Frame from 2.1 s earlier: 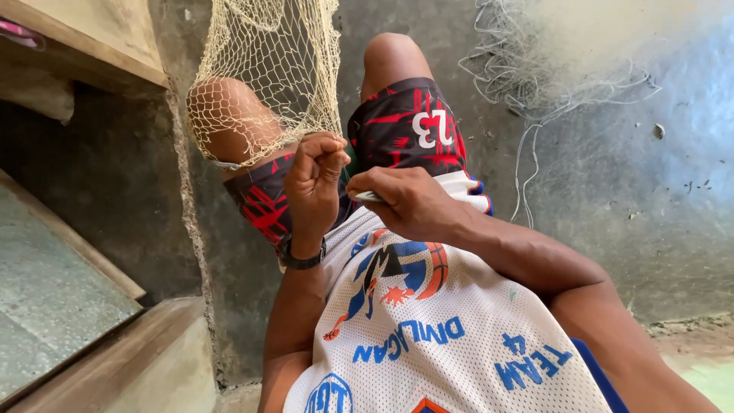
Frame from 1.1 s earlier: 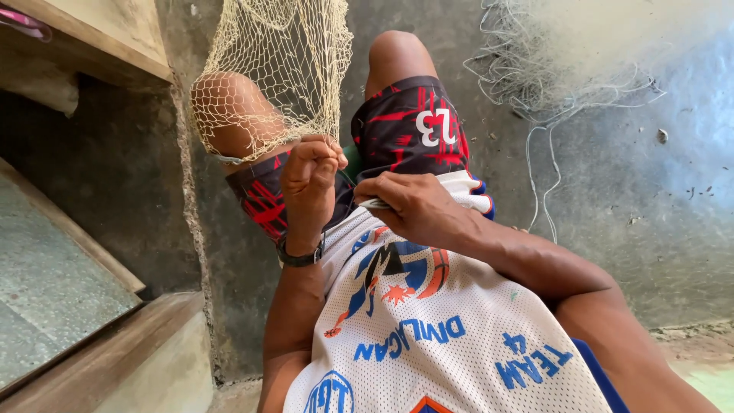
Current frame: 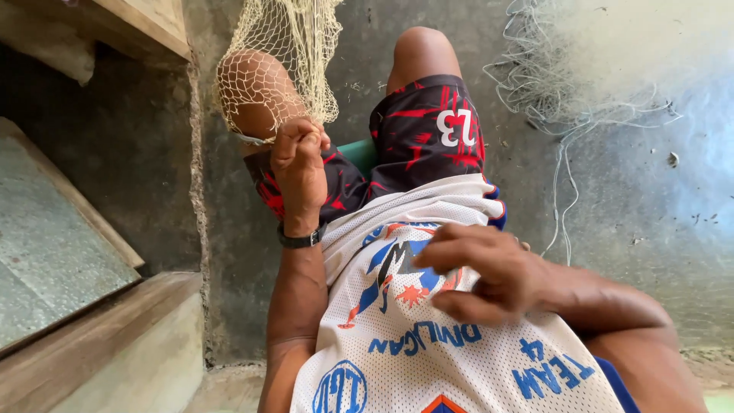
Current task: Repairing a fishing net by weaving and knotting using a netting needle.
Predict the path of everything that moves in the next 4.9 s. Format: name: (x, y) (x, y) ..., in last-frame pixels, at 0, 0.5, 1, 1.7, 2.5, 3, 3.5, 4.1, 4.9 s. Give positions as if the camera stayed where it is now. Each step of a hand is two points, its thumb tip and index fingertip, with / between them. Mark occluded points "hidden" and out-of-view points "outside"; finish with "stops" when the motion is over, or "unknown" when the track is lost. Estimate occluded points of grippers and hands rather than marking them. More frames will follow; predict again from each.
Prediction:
beige fishing net: (284, 63) (279, 83) (272, 96) (291, 88) (289, 78) (292, 72) stops
grey netting needle: hidden (641, 252) (724, 255) (369, 135) (365, 144) (365, 138) (365, 142) (363, 146) (433, 170)
left hand: (318, 134)/(316, 134) (327, 143)/(329, 149) (330, 141)/(329, 141) (347, 149)/(348, 144) (346, 155)/(347, 147) (349, 154)/(349, 147) (348, 155)/(348, 147) (356, 156)/(354, 148) (366, 150)/(366, 146)
right hand: (439, 304)/(413, 267) (689, 297)/(677, 272) (663, 218)/(642, 200) (383, 136)/(374, 132) (374, 142)/(372, 136) (376, 140)/(375, 133) (377, 141)/(375, 135) (371, 147)/(372, 136) (424, 171)/(418, 157)

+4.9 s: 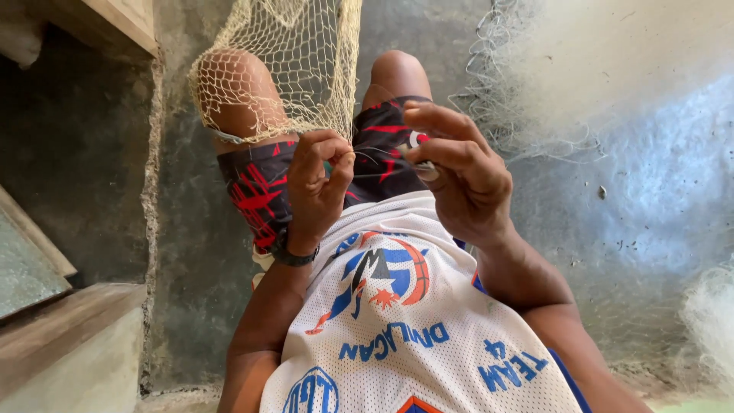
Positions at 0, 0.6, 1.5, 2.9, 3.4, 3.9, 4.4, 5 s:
beige fishing net: (287, 71) (287, 80) (288, 83) (286, 81) (288, 68) (274, 74) (250, 75) (239, 86)
grey netting needle: (424, 168) hidden hidden (391, 241) (478, 191) (381, 285) (213, 384) (209, 387)
left hand: (353, 153)/(353, 149) (352, 155)/(353, 151) (354, 159)/(355, 158) (363, 166)/(364, 166) (351, 154)/(354, 156) (315, 155)/(317, 157) (260, 171)/(266, 170) (258, 194)/(267, 193)
right hand: (417, 168)/(410, 155) (399, 133)/(390, 128) (455, 132)/(452, 125) (378, 266)/(361, 263) (481, 204)/(460, 203) (390, 286)/(377, 282) (231, 388)/(254, 362) (206, 398)/(218, 373)

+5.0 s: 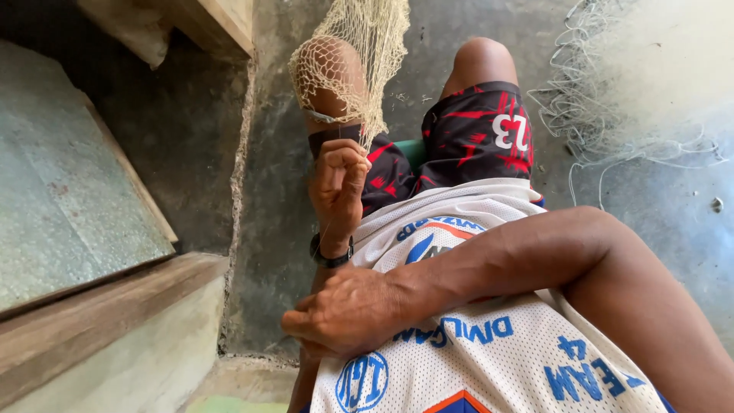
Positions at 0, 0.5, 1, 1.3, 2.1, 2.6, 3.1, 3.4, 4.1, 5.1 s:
beige fishing net: (353, 63) (397, 56) (399, 41) (388, 38) (402, 33) (400, 38) (396, 45) (384, 63) (348, 69) (353, 86)
grey netting needle: (306, 332) (304, 332) (394, 192) (439, 122) (428, 122) (529, 122) (661, 163) hidden hidden (336, 255)
left hand: (359, 163)/(365, 164) (430, 174)/(417, 163) (404, 143)/(402, 150) (392, 137)/(400, 140) (428, 141)/(422, 143) (436, 134)/(432, 131) (423, 134)/(423, 134) (418, 128)/(419, 131) (359, 159)/(363, 156) (354, 183)/(358, 185)
right hand: (299, 344)/(308, 325) (326, 342)/(320, 321) (420, 220)/(386, 211) (468, 129)/(445, 115) (429, 133)/(429, 106) (555, 117)/(536, 106) (692, 175)/(678, 160) (524, 154)/(519, 134) (358, 277)/(364, 281) (337, 288)/(342, 286)

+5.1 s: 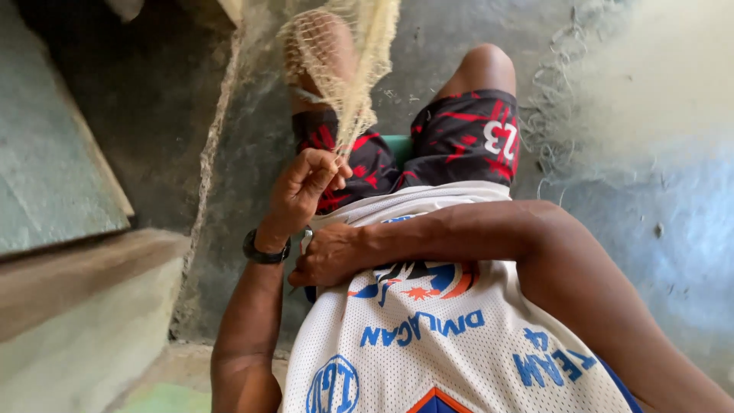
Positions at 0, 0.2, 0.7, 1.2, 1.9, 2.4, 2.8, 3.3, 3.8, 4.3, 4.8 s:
beige fishing net: (342, 69) (351, 61) (367, 40) (366, 41) (369, 43) (372, 51) (370, 44) (364, 51) (363, 42) (358, 34) (362, 45)
grey netting needle: (305, 242) (301, 260) (311, 292) (421, 125) (392, 152) (396, 207) (509, 218) (510, 245) (511, 272) (512, 299) (442, 189)
left hand: (332, 169)/(336, 172) (341, 161)/(344, 161) (348, 132)/(361, 141) (355, 117)/(369, 120) (378, 144)/(395, 145) (395, 151)/(411, 147) (399, 136)/(416, 132) (398, 142)/(408, 140) (373, 128)/(379, 127) (364, 115)/(371, 112) (346, 119)/(360, 119)
right hand: (303, 276)/(307, 275) (305, 277)/(307, 276) (335, 295)/(331, 282) (430, 132)/(438, 118) (409, 156)/(405, 138) (387, 234)/(381, 243) (572, 237)/(579, 274) unknown

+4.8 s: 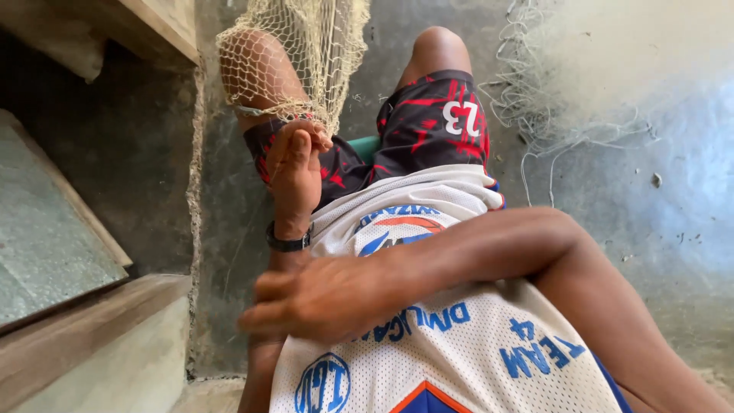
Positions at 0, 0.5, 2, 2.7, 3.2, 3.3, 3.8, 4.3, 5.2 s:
beige fishing net: (298, 60) (295, 67) (303, 71) (313, 55) (317, 53) (322, 53) (315, 59) (317, 61) (324, 54)
grey netting needle: (393, 188) (347, 126) (410, 110) (435, 148) (414, 210) (421, 211) (461, 217) (374, 138) (366, 151)
left hand: (299, 135)/(315, 131) (305, 137)/(323, 138) (337, 138)/(344, 146) (335, 138)/(346, 148) (335, 137)/(354, 153) (333, 139)/(350, 155) (325, 132)/(346, 153) (328, 134)/(348, 156) (339, 142)/(356, 162)
right hand: (276, 328)/(252, 322) (359, 129)/(356, 126) (356, 166)/(359, 167) (447, 179)/(424, 168) (441, 216)/(413, 214) (417, 196)/(406, 197) (489, 200)/(456, 208) (386, 138)/(371, 132) (377, 158)/(369, 144)

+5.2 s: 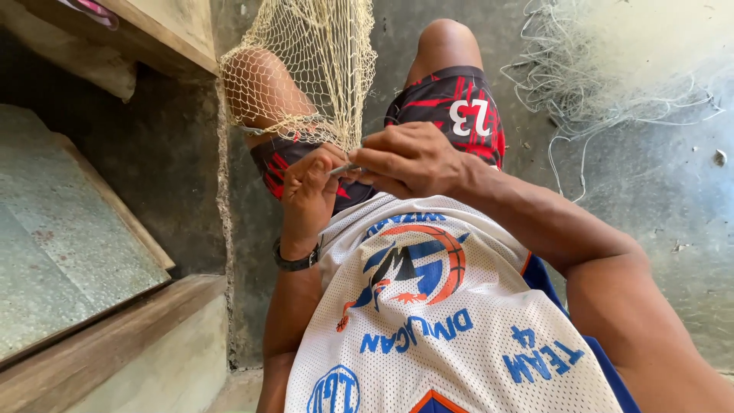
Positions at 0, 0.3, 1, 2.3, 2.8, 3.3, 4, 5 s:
grey netting needle: (347, 169) (349, 168) (419, 242) hidden (411, 139) (384, 127) (385, 137) (505, 222)
left hand: (327, 157)/(347, 174) (333, 158)/(349, 170) (313, 139)/(331, 148) (281, 156)/(296, 162) (301, 155)/(317, 156) (322, 151)/(339, 154) (327, 153)/(340, 156) (317, 145)/(334, 145)
right hand: (360, 175)/(350, 162) (345, 193)/(341, 190) (415, 246)/(405, 241) (317, 351)/(301, 353) (388, 154)/(378, 131) (357, 142)/(354, 139) (363, 141)/(359, 135) (465, 231)/(444, 235)

